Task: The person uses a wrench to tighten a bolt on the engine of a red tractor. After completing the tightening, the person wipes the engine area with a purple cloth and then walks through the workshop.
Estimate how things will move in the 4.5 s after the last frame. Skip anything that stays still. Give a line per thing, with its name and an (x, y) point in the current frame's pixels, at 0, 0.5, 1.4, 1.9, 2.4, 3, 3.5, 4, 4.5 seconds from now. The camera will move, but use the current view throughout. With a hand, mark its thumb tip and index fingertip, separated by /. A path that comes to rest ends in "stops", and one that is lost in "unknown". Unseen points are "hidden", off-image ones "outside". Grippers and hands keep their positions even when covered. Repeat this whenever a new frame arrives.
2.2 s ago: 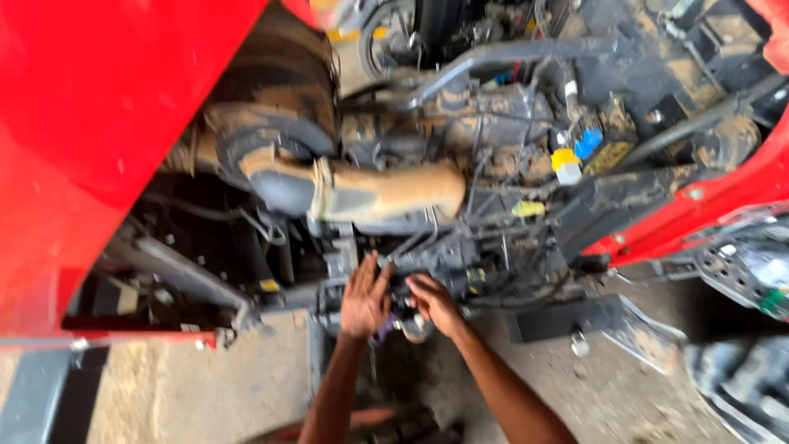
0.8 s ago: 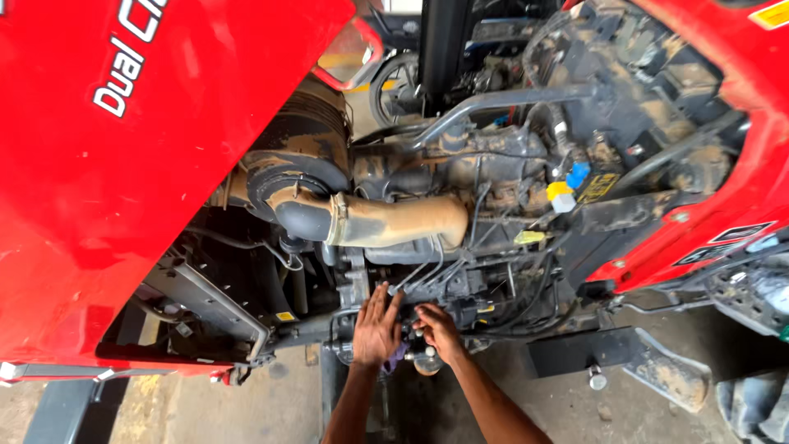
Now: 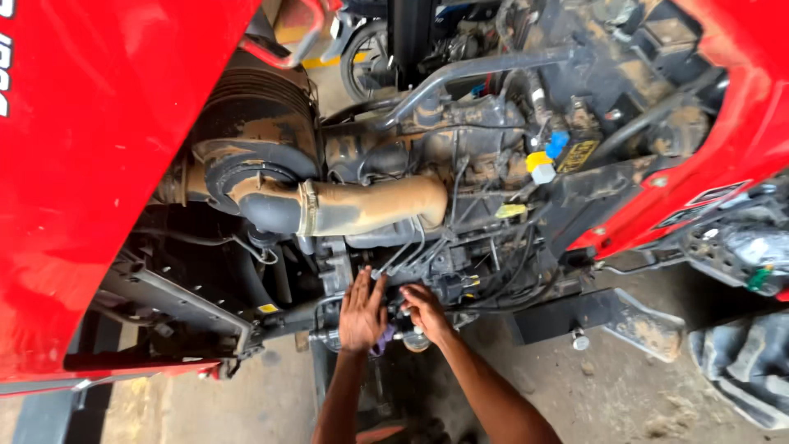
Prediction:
purple cloth: (385, 338) (381, 338) (384, 348) outside outside outside outside outside outside
left hand: (382, 307)/(380, 273) (380, 305)/(379, 272) (375, 316)/(381, 287) (417, 432)/(395, 411) outside outside outside outside outside
right hand: (404, 296)/(400, 296) (405, 295)/(400, 297) (414, 310)/(410, 301) (376, 430)/(355, 422) outside outside outside outside outside

